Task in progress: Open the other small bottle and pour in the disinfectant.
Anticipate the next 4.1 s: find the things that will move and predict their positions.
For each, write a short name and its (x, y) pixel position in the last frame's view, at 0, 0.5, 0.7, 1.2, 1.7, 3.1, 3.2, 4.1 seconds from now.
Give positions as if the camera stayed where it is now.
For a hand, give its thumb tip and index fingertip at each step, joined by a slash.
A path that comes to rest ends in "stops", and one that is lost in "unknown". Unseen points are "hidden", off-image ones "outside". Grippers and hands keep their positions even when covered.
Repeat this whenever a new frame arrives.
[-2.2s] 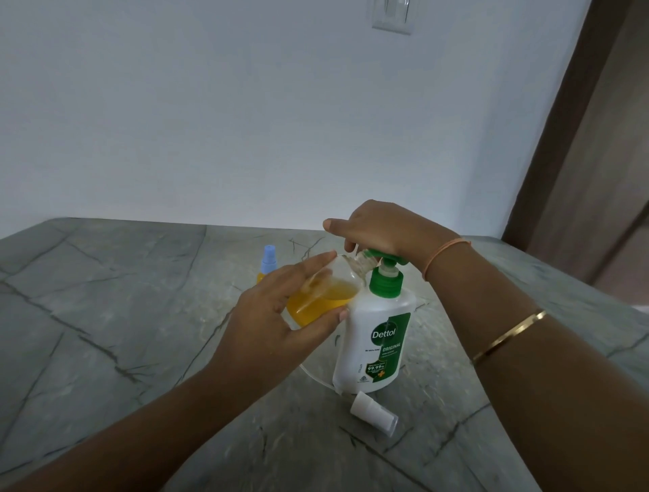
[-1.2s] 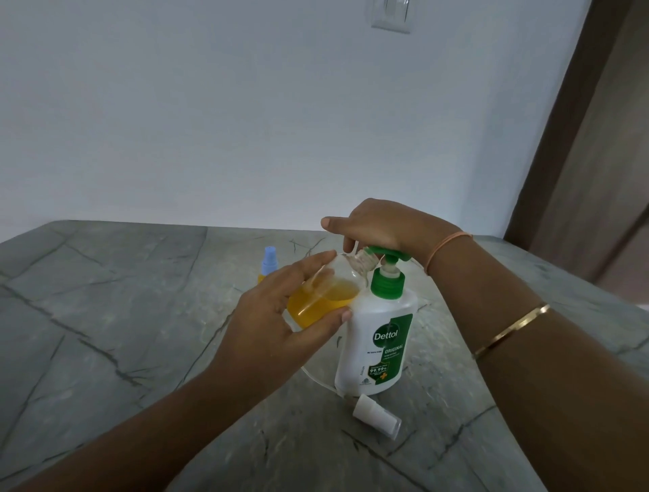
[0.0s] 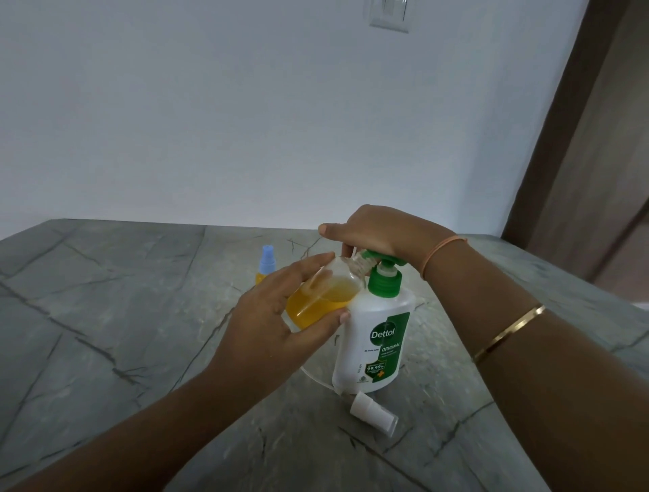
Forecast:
left hand: (348, 317)/(336, 257) (349, 317)/(340, 259) (354, 318)/(339, 257) (350, 318)/(339, 257) (355, 314)/(336, 248) (355, 316)/(341, 254) (356, 316)/(342, 255) (361, 314)/(347, 258)

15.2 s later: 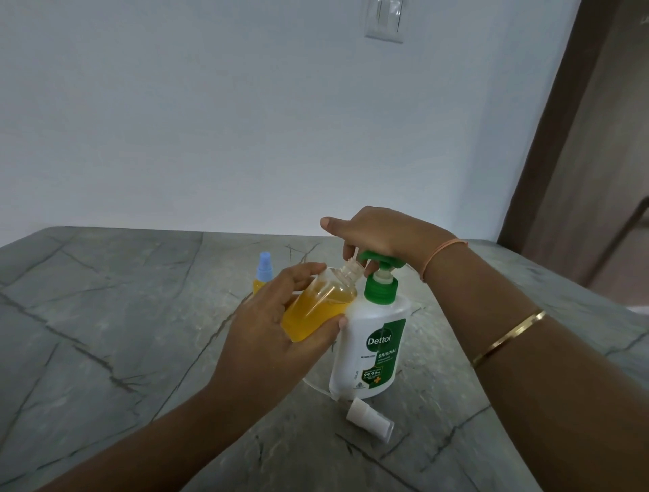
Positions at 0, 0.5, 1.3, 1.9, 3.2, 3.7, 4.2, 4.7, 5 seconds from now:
right hand: (321, 216)/(340, 246) (320, 220)/(339, 252) (320, 217)/(342, 248) (317, 224)/(334, 255) (317, 225)/(337, 253) (317, 223)/(336, 253) (317, 218)/(336, 247) (316, 223)/(337, 259) (318, 219)/(337, 247)

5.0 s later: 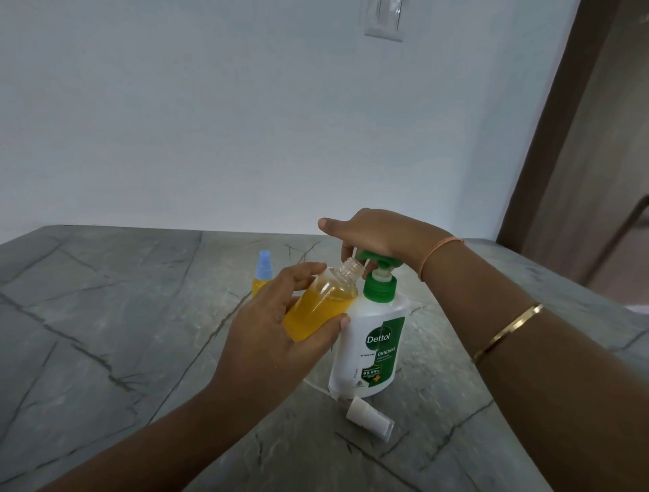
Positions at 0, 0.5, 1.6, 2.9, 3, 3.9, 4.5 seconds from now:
right hand: (317, 217)/(337, 246) (315, 220)/(338, 248) (313, 225)/(335, 257) (315, 221)/(335, 254) (315, 221)/(336, 256) (313, 219)/(336, 253) (316, 222)/(335, 262)

